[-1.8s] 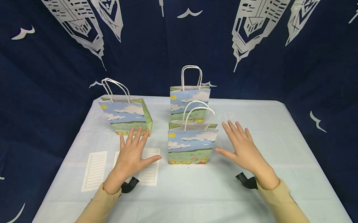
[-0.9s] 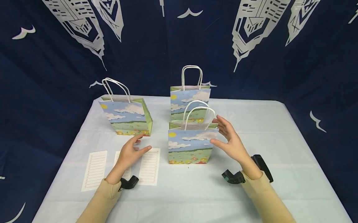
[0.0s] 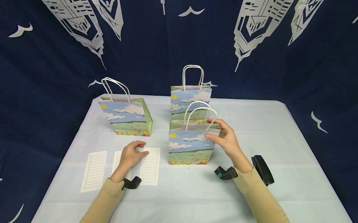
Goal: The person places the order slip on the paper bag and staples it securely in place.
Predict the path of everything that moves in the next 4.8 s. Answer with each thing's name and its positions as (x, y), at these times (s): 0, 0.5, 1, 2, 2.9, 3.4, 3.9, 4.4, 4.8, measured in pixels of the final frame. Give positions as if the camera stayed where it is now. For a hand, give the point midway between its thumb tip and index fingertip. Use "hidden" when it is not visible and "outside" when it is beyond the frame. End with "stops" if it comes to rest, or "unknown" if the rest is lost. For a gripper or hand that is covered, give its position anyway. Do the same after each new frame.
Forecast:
white order slip: (149, 167) (149, 167) (149, 167) (154, 163) (154, 152) (167, 153) (184, 145) (191, 143) (192, 144)
left hand: (151, 148) (151, 149) (152, 150) (153, 148) (151, 142) (163, 142) (182, 136) (191, 135) (188, 130)

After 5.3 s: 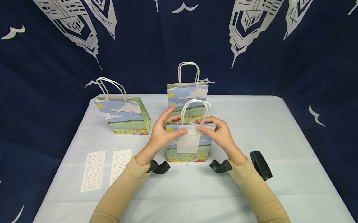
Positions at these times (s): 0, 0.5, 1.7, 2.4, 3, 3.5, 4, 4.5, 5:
black stapler: (261, 165) (261, 165) (261, 165) (261, 165) (260, 165) (260, 165) (254, 164) (242, 157) (233, 145)
left hand: (185, 119) (188, 128) stops
right hand: (204, 126) (203, 127) (242, 137) (262, 147) (259, 153) (259, 153) (255, 149) (240, 143) (231, 131)

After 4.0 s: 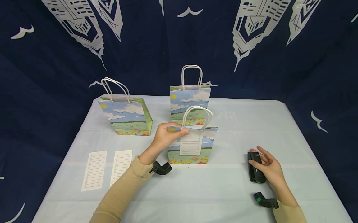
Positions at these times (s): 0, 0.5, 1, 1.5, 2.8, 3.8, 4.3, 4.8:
black stapler: (256, 167) (244, 160) (235, 148) (224, 140) (199, 122) (196, 121) stops
right hand: (257, 153) (242, 146) (233, 134) (221, 131) (196, 114) (193, 114) stops

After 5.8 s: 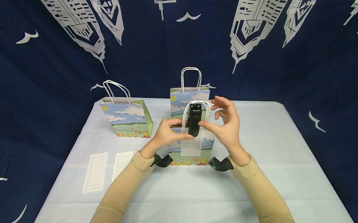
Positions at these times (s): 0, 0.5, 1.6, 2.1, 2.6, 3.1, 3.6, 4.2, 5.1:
landscape-print paper bag: (191, 146) (191, 147) (191, 147) (191, 147) (192, 147) (191, 147) (191, 146) (195, 138) (231, 121)
white order slip: (191, 143) (191, 144) (191, 144) (191, 144) (192, 144) (191, 144) (191, 143) (197, 133) (233, 116)
black stapler: (195, 120) (195, 120) (196, 122) (196, 120) (197, 119) (198, 122) (199, 121) (220, 123) (232, 160)
left hand: (195, 132) (194, 132) (196, 134) (196, 132) (197, 130) (197, 131) (187, 130) (188, 123) (223, 103)
right hand: (211, 110) (199, 132) (201, 133) (202, 130) (211, 115) (205, 118) (208, 117) (230, 119) (238, 150)

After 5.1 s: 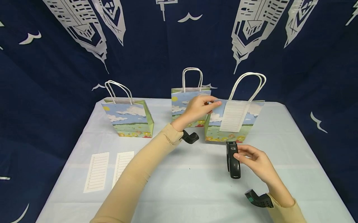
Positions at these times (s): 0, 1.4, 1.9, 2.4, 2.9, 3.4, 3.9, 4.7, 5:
landscape-print paper bag: (232, 121) (237, 115) stops
white order slip: (234, 116) (240, 110) stops
black stapler: (233, 160) (239, 174) stops
left hand: (224, 104) (232, 99) (230, 99) (227, 97) (221, 102) (196, 116) (171, 128) (134, 145) (123, 150)
right hand: (239, 151) (244, 166) (244, 165) (244, 162) (244, 161) (239, 137) (225, 121) (216, 106) (214, 105)

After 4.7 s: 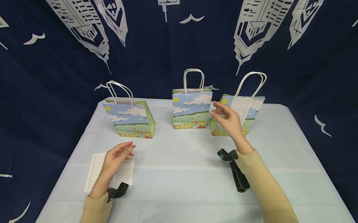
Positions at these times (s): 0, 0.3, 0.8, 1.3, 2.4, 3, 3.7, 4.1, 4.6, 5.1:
landscape-print paper bag: (192, 110) (192, 110) (192, 110) (190, 111) (192, 113) (191, 113) (188, 119) (190, 122) (191, 125) (191, 131)
white order slip: (124, 171) (124, 171) (124, 171) (124, 171) (124, 171) (124, 171) (124, 171) (124, 171) (126, 171) (147, 156)
left hand: (135, 146) (124, 150) (122, 154) (122, 155) (125, 157) (125, 157) (125, 156) (125, 157) (130, 150) (147, 141)
right hand: (217, 108) (215, 106) (213, 106) (212, 107) (211, 111) (211, 111) (210, 114) (212, 118) (214, 120) (214, 125)

